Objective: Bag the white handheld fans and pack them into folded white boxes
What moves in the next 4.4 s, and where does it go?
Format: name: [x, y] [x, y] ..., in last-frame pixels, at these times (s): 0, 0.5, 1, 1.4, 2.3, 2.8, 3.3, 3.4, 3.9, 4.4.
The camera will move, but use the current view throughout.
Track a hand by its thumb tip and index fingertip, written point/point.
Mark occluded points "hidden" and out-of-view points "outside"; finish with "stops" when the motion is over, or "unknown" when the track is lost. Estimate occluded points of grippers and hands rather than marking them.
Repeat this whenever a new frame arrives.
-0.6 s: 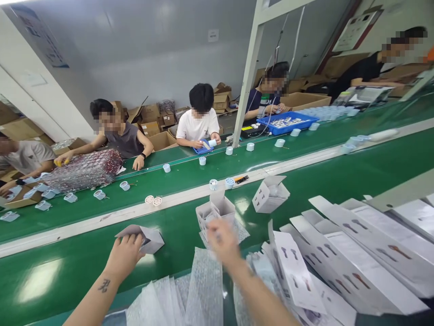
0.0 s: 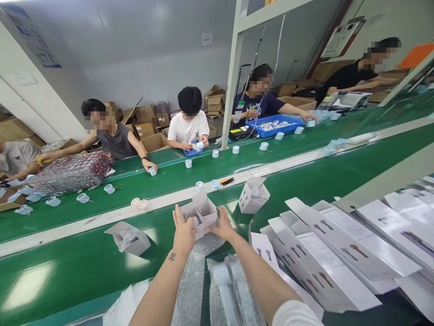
white folded fan box: [192, 222] [196, 223] [206, 217] [206, 217] [206, 217] [204, 217] [197, 215] [188, 213] [190, 215] [194, 215]
white folded fan box: [207, 212] [210, 208] [210, 208] [212, 208] [219, 217] [223, 195] [230, 202] stops
bagged handheld fan: [193, 220] [191, 217] [200, 219] [200, 219] [201, 215] [201, 213] [193, 212] [187, 212] [191, 212] [194, 212]
bagged handheld fan: [222, 290] [222, 290] [222, 290] [222, 292] [225, 210] [228, 190] [230, 191] [230, 191] hidden hidden
clear bubble wrap bag: [209, 243] [209, 243] [209, 243] [209, 243] [209, 243] [209, 243] [209, 243] [220, 234] [250, 213] [250, 191]
left hand: [193, 229]/[194, 222] [190, 224]/[189, 226] [206, 258]/[204, 259] [229, 324]/[216, 300] [226, 216]/[227, 203] [207, 227]/[208, 219] [197, 225]/[201, 224] [191, 223]/[194, 222] [193, 223]/[196, 222] [197, 225]/[200, 221]
right hand: [209, 228]/[215, 207] [226, 219]/[227, 198] [254, 214]/[245, 207] [214, 208]/[207, 198] [223, 223]/[219, 201] [231, 203]/[230, 186] [231, 217]/[230, 210] [221, 230]/[221, 224] [236, 196]/[234, 191] [232, 184]/[227, 182]

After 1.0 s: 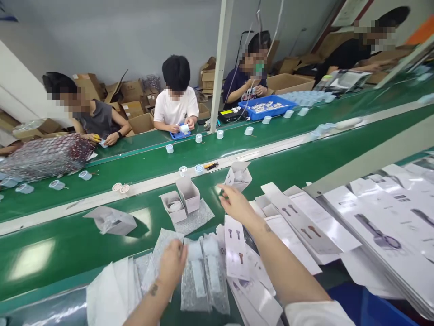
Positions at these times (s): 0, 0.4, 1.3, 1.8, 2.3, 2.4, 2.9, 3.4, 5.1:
white folded fan box: [174, 207] [174, 207] [174, 207] [179, 204] [173, 202] [164, 201] [168, 202] [172, 201] [195, 192]
white folded fan box: [189, 195] [189, 194] [196, 203] [203, 181] [220, 188] stops
bagged handheld fan: [174, 206] [174, 206] [176, 202] [177, 200] [169, 200] [162, 200] [167, 199] [170, 199] hidden
bagged handheld fan: [197, 270] [194, 266] [199, 198] [205, 177] [207, 178] [207, 178] hidden hidden hidden
clear bubble wrap bag: [197, 218] [197, 218] [197, 218] [197, 218] [197, 218] [197, 217] [225, 198] [228, 176] hidden
left hand: [179, 241]/[177, 242] [197, 291]/[189, 273] [199, 203]/[201, 191] [183, 213]/[184, 205] [172, 212]/[177, 210] [167, 210]/[171, 209] [169, 210]/[172, 209] [173, 211]/[177, 207] outside
right hand: [225, 200]/[218, 193] [190, 194]/[184, 186] [198, 209]/[195, 188] [207, 189]/[208, 173] [206, 203]/[207, 196] [197, 214]/[198, 209] [211, 183]/[210, 178] [208, 171]/[205, 169] unknown

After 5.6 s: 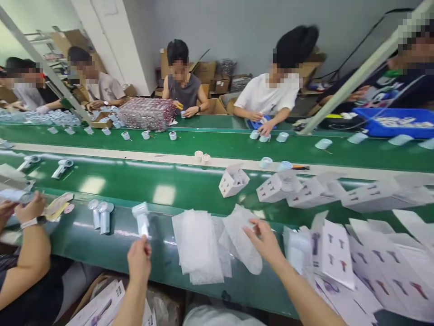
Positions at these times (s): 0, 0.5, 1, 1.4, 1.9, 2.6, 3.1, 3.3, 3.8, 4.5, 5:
white handheld fan: [142, 222] [299, 278] outside outside outside [314, 323] [311, 318] outside [331, 289] [335, 256] [302, 270]
clear bubble wrap bag: [244, 237] [241, 236] [260, 251] [253, 244] [247, 243] [261, 244] [271, 278] [287, 287] [277, 265] [273, 234] [252, 248]
white folded fan box: [336, 254] [336, 254] [336, 254] [336, 254] [336, 254] [336, 254] [336, 254] [336, 254] [335, 249] [256, 256] [273, 251]
left hand: [145, 236]/[146, 245] [229, 216]/[245, 216] [266, 240]/[266, 241] [296, 272]/[282, 270] [277, 287]/[276, 292] [272, 286]/[279, 290] [326, 309]/[310, 307] [332, 307]/[312, 301] [323, 280]/[304, 277] [318, 266]/[319, 258] [287, 276]/[291, 274]
right hand: [241, 228]/[245, 221] [296, 268]/[284, 269] outside/[286, 271] outside/[291, 278] [300, 324]/[284, 287] [311, 301]/[305, 299] [314, 310]/[313, 314] outside [331, 225]/[344, 218] [259, 249]/[267, 230] [283, 261]/[257, 234]

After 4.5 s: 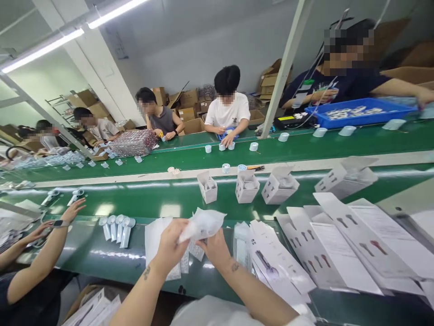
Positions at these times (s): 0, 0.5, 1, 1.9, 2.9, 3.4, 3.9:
white handheld fan: [201, 225] [192, 241] [185, 239] [214, 246] hidden hidden hidden
clear bubble wrap bag: [202, 225] [192, 241] [182, 239] [214, 246] hidden hidden hidden
white folded fan box: [198, 246] [207, 239] [209, 239] [213, 237] [167, 192] [174, 189] [174, 189]
white handheld fan: [127, 231] [127, 231] [127, 231] [127, 231] [127, 231] [129, 227] [198, 237]
clear bubble wrap bag: hidden hidden hidden hidden [198, 233] [190, 234] [187, 231]
left hand: [188, 232]/[192, 228] [180, 244]/[184, 244] [171, 239]/[171, 242] [212, 258]/[215, 248] [161, 195]/[164, 194] [129, 233]/[124, 235] [194, 254]/[194, 251]
right hand: [196, 239]/[201, 223] [205, 244]/[192, 227] unknown

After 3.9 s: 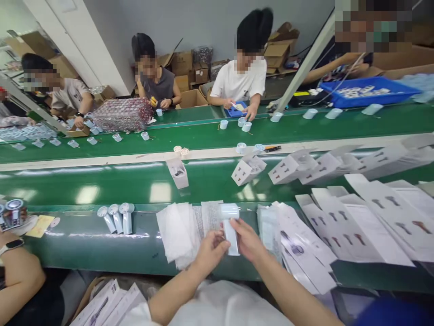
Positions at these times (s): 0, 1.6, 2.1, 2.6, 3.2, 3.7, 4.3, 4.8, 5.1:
white handheld fan: [230, 226] [240, 269] [242, 251] [248, 237] [239, 207] [238, 226] [258, 227] [236, 227] hidden
clear bubble wrap bag: [213, 220] [241, 278] [260, 260] [262, 241] [249, 210] [249, 230] [269, 231] [244, 230] hidden
white folded fan box: hidden hidden outside [421, 210] [244, 225] [250, 234] [247, 231] [249, 230] [237, 222]
left hand: [227, 245]/[222, 240] [231, 267]/[227, 271] [261, 263]/[246, 252] [257, 238]/[244, 245] [240, 218]/[235, 213] [245, 234]/[246, 231] [251, 229]/[252, 215] [239, 238]/[243, 225] [238, 240]/[238, 233]

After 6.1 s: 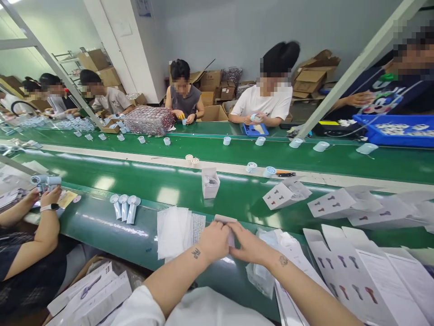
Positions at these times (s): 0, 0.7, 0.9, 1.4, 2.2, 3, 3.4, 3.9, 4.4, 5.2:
white folded fan box: [227, 231] [179, 184] [168, 178] stops
white handheld fan: [132, 208] [132, 208] [132, 205] [145, 211] [216, 263] [204, 268] [217, 274] [232, 282] [238, 260] [228, 246]
clear bubble wrap bag: [172, 232] [172, 232] [172, 232] [172, 232] [169, 229] [180, 232] [202, 236] [216, 238] [239, 262] [233, 247]
left hand: [224, 241]/[226, 232] [158, 198]/[160, 193] [136, 210]/[136, 210] [146, 213]/[146, 220] [165, 246]/[170, 243] [187, 254]/[188, 240] [199, 244]/[203, 245] [225, 265]/[232, 268] [229, 243]/[232, 241] [214, 243]/[213, 238]
right hand: [229, 249]/[222, 229] [174, 193]/[173, 181] [164, 184]/[162, 173] [164, 191]/[166, 191] [213, 254]/[212, 252] [201, 257]/[204, 255] [214, 258]/[217, 254] [230, 262]/[231, 264] [251, 265]/[253, 274] [389, 244]/[385, 239]

